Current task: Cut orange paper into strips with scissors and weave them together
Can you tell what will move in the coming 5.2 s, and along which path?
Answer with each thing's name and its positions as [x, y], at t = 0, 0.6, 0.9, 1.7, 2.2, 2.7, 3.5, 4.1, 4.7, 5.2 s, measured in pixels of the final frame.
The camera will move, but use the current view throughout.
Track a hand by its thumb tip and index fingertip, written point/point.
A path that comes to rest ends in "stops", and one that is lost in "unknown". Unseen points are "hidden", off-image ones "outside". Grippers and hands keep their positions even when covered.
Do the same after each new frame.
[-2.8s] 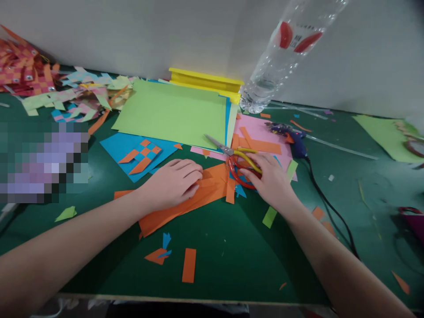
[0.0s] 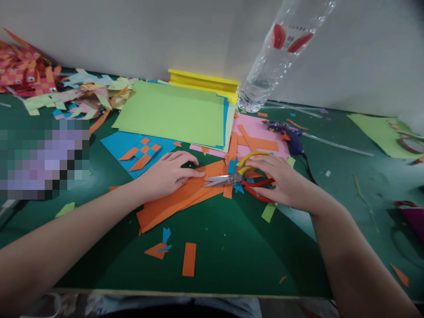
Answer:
scissors with red and yellow handles: [240, 178] [237, 182] [233, 182] [228, 185] [228, 185] [226, 187] [228, 187] [231, 188] stops
left hand: [186, 172]/[203, 177] [183, 171]/[203, 177] [182, 171]/[203, 177] [186, 171]/[203, 177] [186, 171]/[202, 177] [185, 172]/[202, 176] [188, 177]/[206, 172] [190, 180]/[202, 175] [188, 172]/[203, 170] [189, 172]/[202, 171]
right hand: [250, 187]/[241, 168] [247, 189]/[238, 175] [241, 192]/[237, 176] [236, 195]/[229, 180] [234, 197]/[229, 180] [232, 198]/[227, 182] [236, 198]/[229, 181] [239, 198]/[233, 180] stops

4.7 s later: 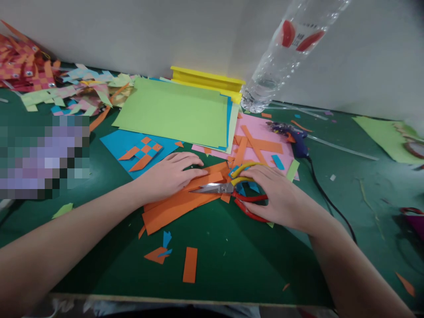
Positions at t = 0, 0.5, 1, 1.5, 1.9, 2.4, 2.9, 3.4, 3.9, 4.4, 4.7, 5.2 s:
left hand: [190, 173]/[206, 172] [191, 174]/[205, 173] [187, 166]/[196, 162] [200, 191]/[212, 185] [198, 182]/[211, 176] [194, 178]/[207, 174] [192, 176]/[207, 176] [187, 174]/[207, 174] [189, 174]/[207, 174] [189, 175]/[207, 174] [187, 175]/[207, 174] [187, 175]/[209, 167]

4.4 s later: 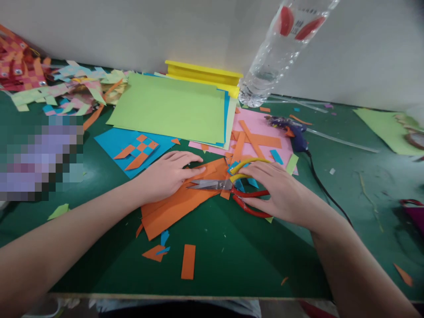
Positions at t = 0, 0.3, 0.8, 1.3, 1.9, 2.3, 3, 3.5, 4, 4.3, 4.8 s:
left hand: [186, 172]/[204, 171] [184, 173]/[204, 170] [184, 172]/[206, 164] [183, 170]/[203, 168] [197, 175]/[207, 169] [196, 176]/[207, 170] [197, 177]/[207, 170] [193, 175]/[205, 170] [192, 176]/[206, 170] [191, 174]/[205, 170] [195, 178]/[201, 176]

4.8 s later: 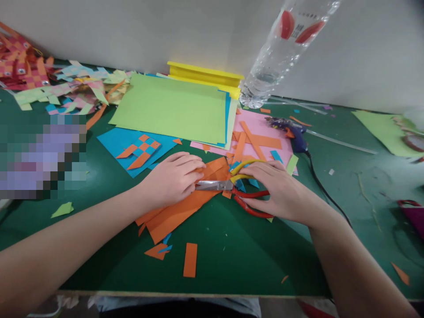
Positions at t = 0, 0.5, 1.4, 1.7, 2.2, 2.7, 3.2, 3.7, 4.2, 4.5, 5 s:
scissors with red and yellow handles: [234, 186] [239, 182] [239, 182] [240, 179] [240, 177] [237, 181] [238, 179] [237, 180] [236, 183] stops
right hand: [242, 195]/[238, 179] [248, 192]/[243, 176] [248, 192]/[243, 173] [249, 189]/[242, 169] [251, 185]/[241, 166] [247, 188]/[238, 170] [250, 187]/[240, 169] [249, 186]/[239, 170] [245, 194]/[238, 178] stops

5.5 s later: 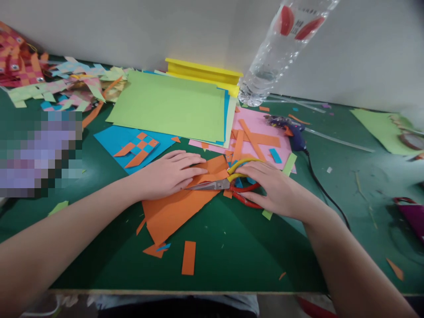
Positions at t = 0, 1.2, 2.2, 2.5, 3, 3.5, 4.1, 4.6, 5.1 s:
left hand: [192, 177]/[205, 173] [194, 178]/[204, 173] [193, 178]/[204, 172] [194, 177]/[205, 173] [193, 177]/[205, 173] [192, 178]/[204, 173] [192, 178]/[204, 173] [194, 177]/[205, 172] [191, 168]/[204, 161]
right hand: [240, 192]/[232, 177] [236, 196]/[230, 182] [234, 198]/[229, 182] [233, 197]/[228, 182] [233, 197]/[228, 182] [234, 197]/[227, 182] [234, 198]/[228, 182] [234, 198]/[228, 181] [241, 195]/[233, 181]

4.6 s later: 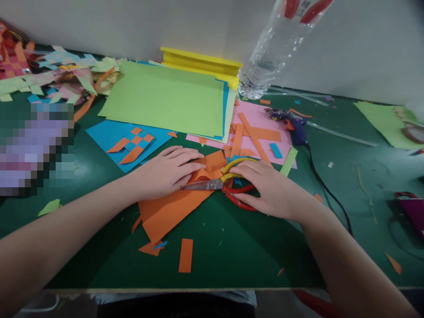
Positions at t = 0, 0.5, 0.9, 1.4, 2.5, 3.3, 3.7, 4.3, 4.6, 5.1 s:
scissors with red and yellow handles: [225, 184] [231, 181] [232, 182] [233, 184] [231, 183] [234, 180] [236, 181] [235, 184] [236, 183] [232, 184]
left hand: [191, 173]/[203, 168] [188, 164]/[202, 156] [191, 174]/[201, 162] [193, 176]/[203, 165] [192, 166]/[200, 162] [199, 184]/[203, 163] [197, 172]/[203, 163] [194, 172]/[202, 164] stops
right hand: [232, 194]/[226, 177] [239, 191]/[232, 177] [240, 192]/[234, 177] [242, 196]/[234, 179] [239, 193]/[233, 176] [242, 192]/[237, 172] [245, 192]/[237, 174] [245, 195]/[237, 179] [245, 196]/[237, 179] [240, 196]/[234, 179]

